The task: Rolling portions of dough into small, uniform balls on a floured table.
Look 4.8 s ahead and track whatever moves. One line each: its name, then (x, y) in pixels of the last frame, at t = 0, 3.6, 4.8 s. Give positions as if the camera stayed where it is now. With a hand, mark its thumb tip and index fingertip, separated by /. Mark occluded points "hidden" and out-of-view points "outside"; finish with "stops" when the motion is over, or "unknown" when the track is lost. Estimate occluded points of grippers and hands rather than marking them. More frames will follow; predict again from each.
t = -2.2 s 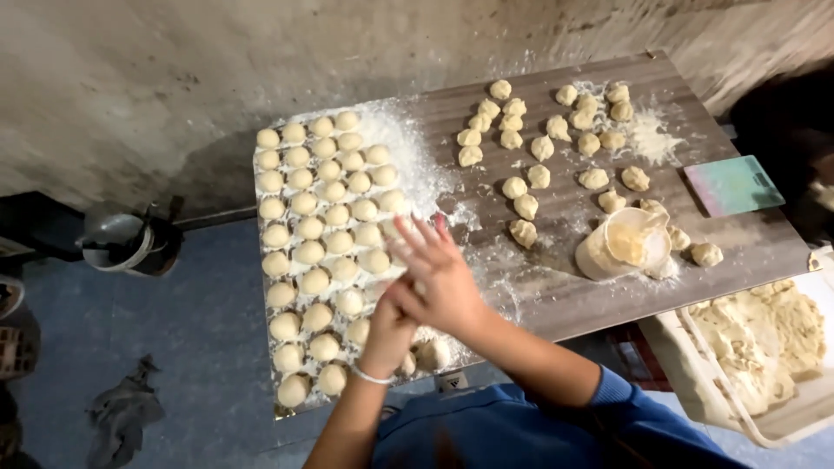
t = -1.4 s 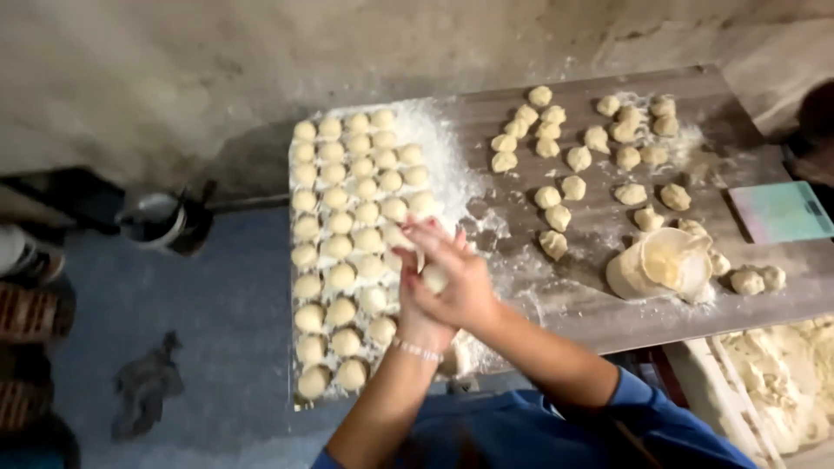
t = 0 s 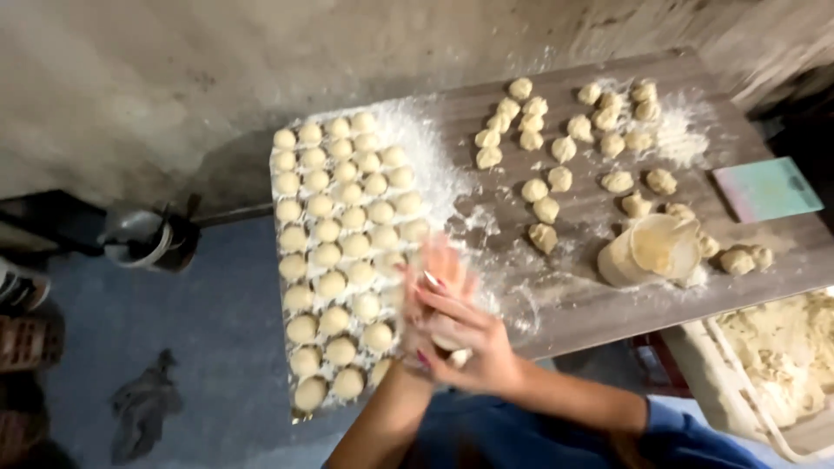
dough ball: (450, 341) (422, 320) (401, 325)
right hand: (439, 347)/(433, 320) (411, 317)/(408, 293) (412, 351)/(401, 301)

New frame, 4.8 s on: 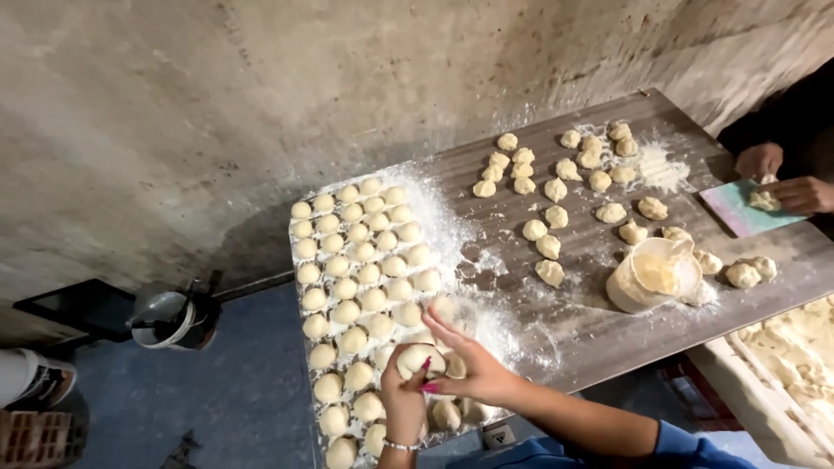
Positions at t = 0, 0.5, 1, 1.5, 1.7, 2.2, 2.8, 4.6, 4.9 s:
dough ball: (418, 361) (403, 348) (421, 359) (426, 346) (429, 341) (442, 347) (458, 325) (392, 179) (392, 178)
left hand: (430, 362)/(419, 343) (418, 354)/(412, 330) (434, 362)/(421, 330) (355, 331)/(399, 288) (370, 336)/(413, 291) (392, 315)/(416, 275) (394, 306)/(443, 275) unknown
right hand: (433, 382)/(417, 335) (427, 387)/(420, 321) (436, 387)/(406, 330) (412, 349)/(390, 342) (417, 351)/(398, 316) (423, 370)/(408, 340) (442, 332)/(441, 295) (389, 187)/(393, 175) (393, 185)/(389, 170)

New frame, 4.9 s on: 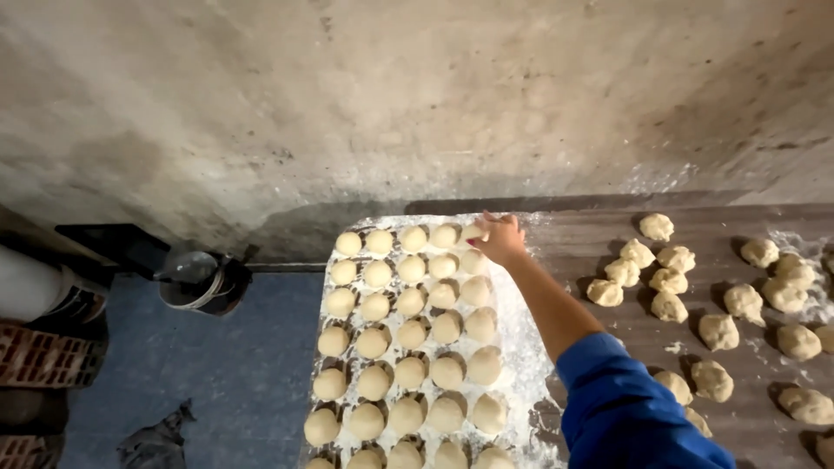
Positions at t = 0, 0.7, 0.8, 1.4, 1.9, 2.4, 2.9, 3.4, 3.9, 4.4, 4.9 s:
right hand: (473, 243)/(473, 220) outside outside outside outside (589, 443)/(566, 384) (589, 199)/(593, 177) outside outside outside outside

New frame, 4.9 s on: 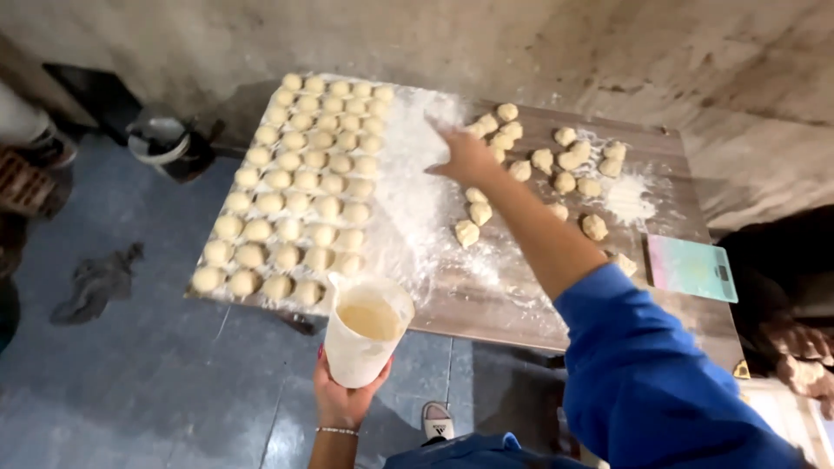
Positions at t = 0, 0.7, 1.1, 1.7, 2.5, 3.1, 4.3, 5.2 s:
plastic flour jug: (365, 328) (568, 243) (569, 256) (425, 291) (222, 322) (304, 307) (551, 173) (508, 185)
dough ball: (467, 233) (467, 233) (467, 233) (467, 233) (467, 233) (467, 233) (469, 229) (395, 238)
left hand: (323, 346)/(347, 326) (478, 323)/(478, 312) (452, 321)/(450, 318) (386, 306)/(388, 288) (198, 338)/(214, 312) (273, 316)/(294, 298) (471, 232)/(471, 212) (391, 234)/(396, 219)
right hand: (425, 177)/(427, 117) (573, 284)/(567, 286) (568, 299)/(565, 299) (397, 306)/(398, 302) (374, 247)/(372, 241) (387, 272)/(384, 250) (520, 217)/(532, 195) (394, 236)/(394, 228)

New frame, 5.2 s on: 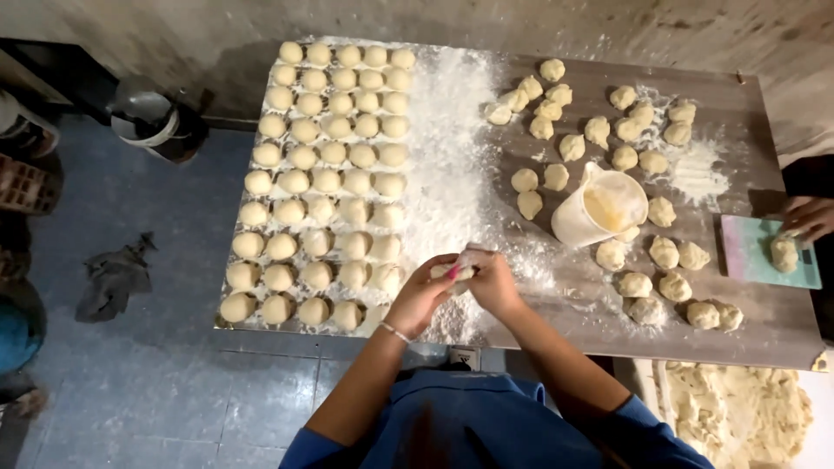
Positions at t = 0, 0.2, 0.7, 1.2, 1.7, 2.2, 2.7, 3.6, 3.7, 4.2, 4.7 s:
dough ball: (452, 271) (441, 271) (425, 260) (450, 249) (468, 254) hidden hidden hidden hidden hidden (444, 282)
left hand: (453, 277)/(453, 253) (440, 274)/(443, 265) (434, 265)/(440, 248) (456, 263)/(460, 243) (477, 277)/(472, 225) (433, 241)/(480, 208) (433, 232)/(493, 206) (460, 244)/(498, 230) (466, 249)/(512, 243) (455, 251)/(496, 239) (430, 238)/(468, 217)
right hand: (454, 276)/(454, 268) (459, 275)/(453, 254) (444, 286)/(440, 269) (468, 271)/(462, 247) (478, 281)/(468, 264) (464, 288)/(448, 249) (471, 268)/(463, 223) (474, 273)/(462, 237) (467, 290)/(454, 256) (456, 285)/(442, 251) (452, 295)/(440, 253)

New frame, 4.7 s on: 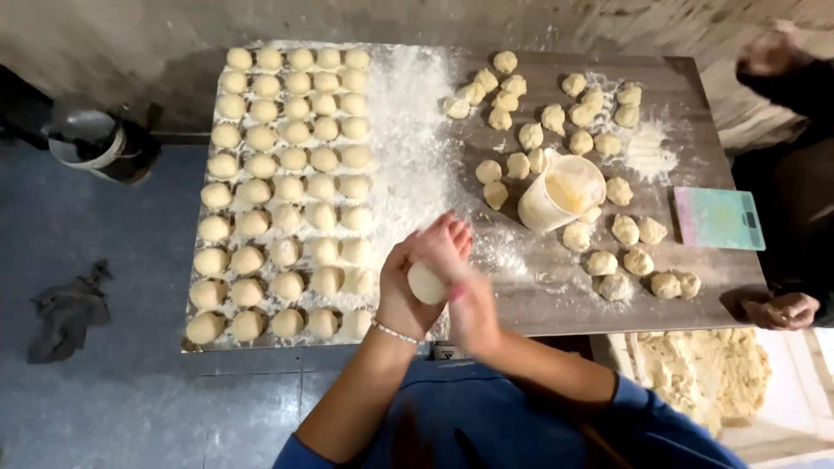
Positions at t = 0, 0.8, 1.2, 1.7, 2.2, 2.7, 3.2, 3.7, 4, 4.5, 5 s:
dough ball: (426, 281) (406, 320) (403, 325) (404, 332) (404, 332) (404, 332) (404, 332) (404, 332) hidden hidden hidden
dough ball: (495, 194) (495, 194) (495, 194) (495, 196) (498, 201) (504, 212) (435, 252) (428, 277) (431, 254) stops
left hand: (408, 239)/(445, 215) (303, 272)/(308, 269) (303, 272)/(310, 272) (304, 294)/(313, 288) (449, 256)/(452, 248) (419, 297)/(427, 288) (428, 248)/(438, 238) (425, 262)/(438, 262) (428, 256)/(442, 239) (450, 284)/(447, 236) (438, 261)/(440, 236)
right hand: (436, 292)/(421, 251) (396, 336)/(395, 307) (398, 342)/(393, 310) (488, 199)/(507, 177) (507, 227)/(505, 226) (488, 197)/(486, 189) (454, 280)/(446, 274) (476, 262)/(478, 232) (449, 268)/(436, 242) (435, 268)/(427, 272) (434, 239)/(428, 241)

